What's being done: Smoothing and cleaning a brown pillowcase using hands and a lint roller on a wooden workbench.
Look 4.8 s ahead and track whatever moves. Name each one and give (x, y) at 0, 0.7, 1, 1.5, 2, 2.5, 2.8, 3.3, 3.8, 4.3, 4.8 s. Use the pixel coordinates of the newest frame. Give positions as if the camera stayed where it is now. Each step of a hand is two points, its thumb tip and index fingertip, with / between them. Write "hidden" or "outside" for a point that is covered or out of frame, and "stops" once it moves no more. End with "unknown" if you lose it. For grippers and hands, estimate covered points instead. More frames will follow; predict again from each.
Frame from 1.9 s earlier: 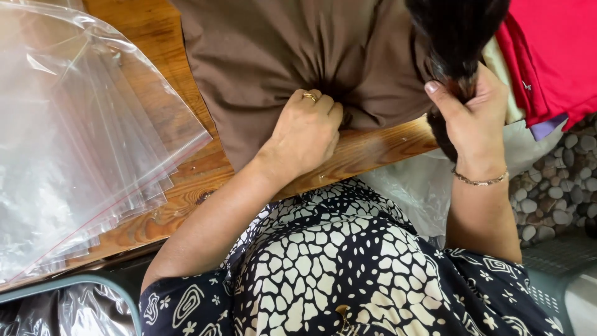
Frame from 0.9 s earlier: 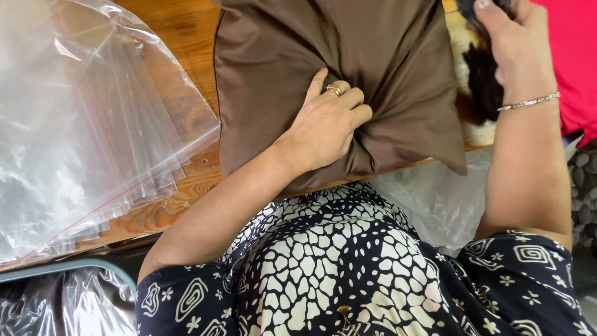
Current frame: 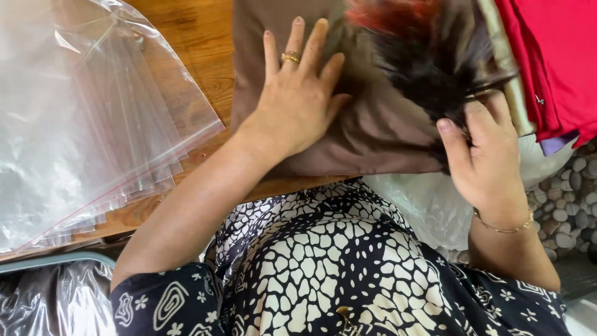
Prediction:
brown pillow: (354, 70) (364, 67) (350, 79) (340, 86) (338, 75) (328, 66) (323, 65) (327, 71) (326, 66) (318, 69) (324, 64)
black feather duster: (434, 70) (464, 12) (392, 51) (396, 33) outside (480, 9) (340, 107) (523, 30) (435, 13) (315, 38) (363, 64)
left hand: (344, 96)/(332, 65) (340, 113)/(350, 93) (352, 126)/(336, 82) (354, 89)/(330, 40) (359, 79)/(339, 29) (322, 52)/(296, 1) (326, 85)/(266, 8) (324, 77)/(281, 4) (311, 77)/(260, 3) (307, 78)/(257, 3) (313, 72)/outside
right hand: (446, 124)/(446, 112) (486, 30)/outside (443, 70)/(422, 40) (435, 60)/(421, 24) (494, 5)/(491, 3) (497, 40)/(498, 30) (388, 134)/(377, 99) (520, 55)/(534, 25) (457, 39)/(449, 35) (348, 70)/(347, 66) (381, 93)/(381, 66)

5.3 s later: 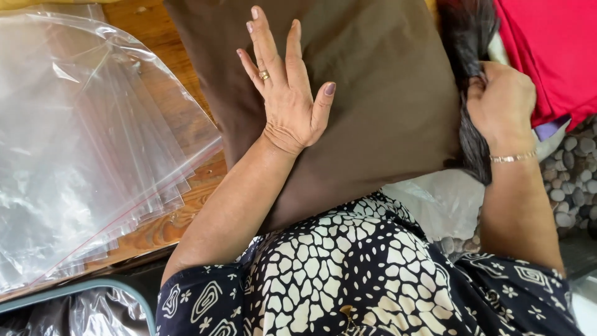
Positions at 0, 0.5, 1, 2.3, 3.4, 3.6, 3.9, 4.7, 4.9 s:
brown pillow: (331, 84) (333, 79) (337, 83) hidden (341, 90) (340, 92) (328, 108) (330, 103) (331, 103)
black feather duster: (469, 61) (428, 64) (321, 85) (570, 124) (408, 50) (448, 48) (418, 62) (370, 48) (310, 60)
left hand: (333, 81)/(297, 22) (327, 83)/(284, 21) (324, 96)/(275, 25) unknown
right hand: (481, 84)/(484, 85) (436, 97)/(438, 81) (338, 118)/(330, 107) (520, 131)/(529, 114) (422, 68)/(411, 42) (456, 54)/(454, 29) (425, 45)/(430, 26) (386, 45)/(383, 15) (351, 93)/(335, 63)

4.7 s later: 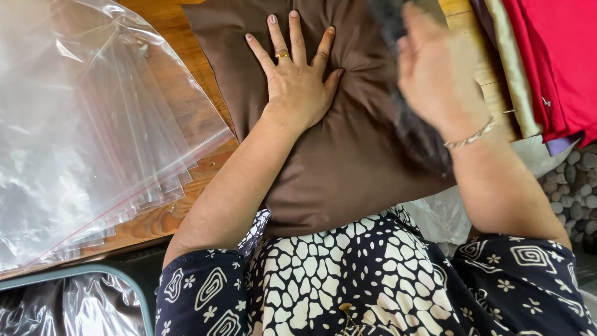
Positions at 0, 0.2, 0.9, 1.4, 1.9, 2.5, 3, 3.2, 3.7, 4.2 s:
brown pillow: (340, 103) (341, 103) (344, 108) (345, 102) (366, 105) (369, 64) (362, 56) (355, 66) (327, 86) (342, 90)
black feather duster: (396, 51) (330, 60) (342, 84) (478, 39) (522, 73) (522, 73) (522, 73) (522, 73) (491, 47) (535, 63)
left hand: (341, 74)/(326, 41) (331, 72)/(320, 41) (339, 73)/(326, 29) (351, 73)/(308, 17) (283, 56)/(287, 35) (359, 78)/(359, 38) (372, 97)/(343, 39) (297, 98)/(311, 63) (378, 112)/(335, 39) (382, 96)/(356, 38)
right hand: (404, 46)/(402, 14) (362, 94)/(348, 62) (374, 113)/(361, 84) (487, 44)/(498, 11) (433, 47)/(461, 48) (361, 130)/(371, 77) (460, 88)/(466, 92) (413, 150)/(418, 150) (484, 87)/(505, 69) (536, 98)/(530, 66)

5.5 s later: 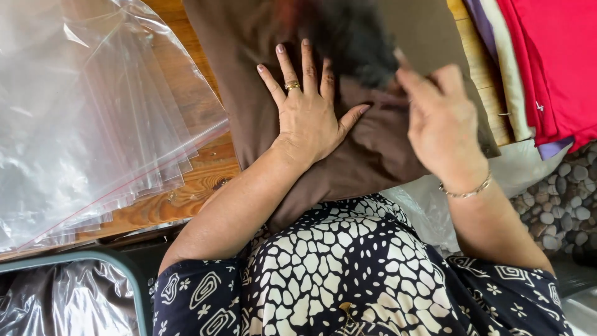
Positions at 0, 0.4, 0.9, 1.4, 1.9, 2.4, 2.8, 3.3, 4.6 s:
brown pillow: (340, 84) (339, 84) (346, 90) (355, 87) (359, 84) (341, 88) (344, 90) (345, 88) (351, 87)
black feather duster: (364, 51) (482, 37) (489, 48) (489, 48) (489, 48) (468, 40) (505, 36) (423, 36) (448, 51)
left hand: (369, 106)/(328, 57) (365, 98)/(330, 46) (363, 118)/(346, 64) (335, 77)/(302, 29) (310, 77)/(284, 81) (341, 105)/(319, 77) (347, 119)/(326, 70) (347, 123)/(328, 77) (350, 121)/(328, 75)
right hand: (427, 90)/(412, 64) (495, 61)/(508, 41) (445, 85)/(449, 64) (402, 105)/(405, 73) (413, 87)/(476, 56) (473, 37)/(499, 13) (503, 51)/(518, 22) (438, 65)/(436, 34) (458, 81)/(462, 50)

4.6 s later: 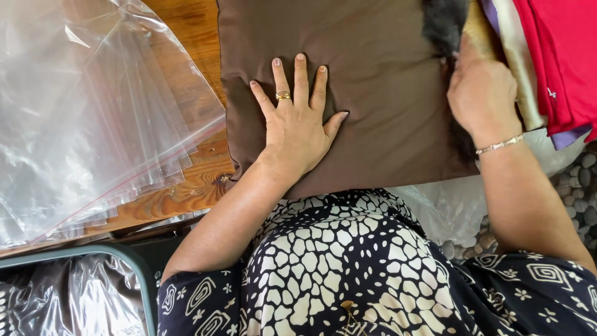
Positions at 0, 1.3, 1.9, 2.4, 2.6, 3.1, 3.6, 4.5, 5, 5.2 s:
brown pillow: (345, 79) (334, 104) (327, 103) (325, 101) (325, 111) (324, 110) (320, 108) (339, 107) (365, 86) (356, 76)
black feather duster: (448, 37) (488, 46) stops
left hand: (346, 114)/(321, 67) (340, 52)/(328, 18) (311, 29)/outside (312, 34)/outside (285, 25)/outside (291, 36)/(285, 2) (308, 29)/outside (294, 31)/(271, 14) (270, 2)/(246, 5) (274, 78)/(227, 88)
right hand: (460, 69)/(464, 36) (348, 9)/outside outside outside (293, 41)/(318, 41) (319, 8)/(332, 7) (316, 20)/(327, 21) (383, 46)/outside (480, 55)/(468, 25) unknown

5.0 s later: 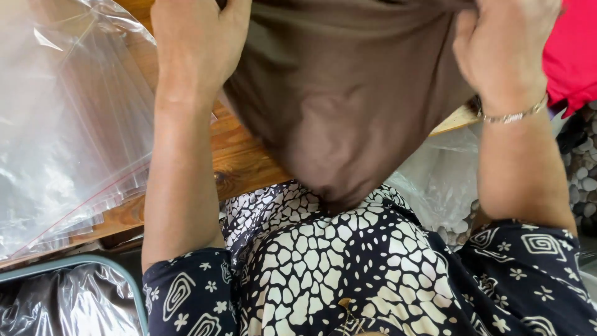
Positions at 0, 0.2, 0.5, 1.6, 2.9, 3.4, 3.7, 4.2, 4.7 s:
brown pillow: (350, 75) (339, 64) (309, 65) (335, 73) (341, 69) (333, 67) (317, 71) (306, 70) (309, 67)
black feather duster: (466, 30) (466, 30) (466, 30) (368, 37) (291, 78) (476, 40) (437, 46) (410, 41) (313, 57)
left hand: outside (257, 70)/(211, 83) (274, 79)/(231, 42) (325, 61)/(291, 9) (308, 78)/(294, 31) (340, 63)/(298, 4) (366, 156)/(354, 77) (348, 120)/(312, 48) (350, 122)/(314, 55)

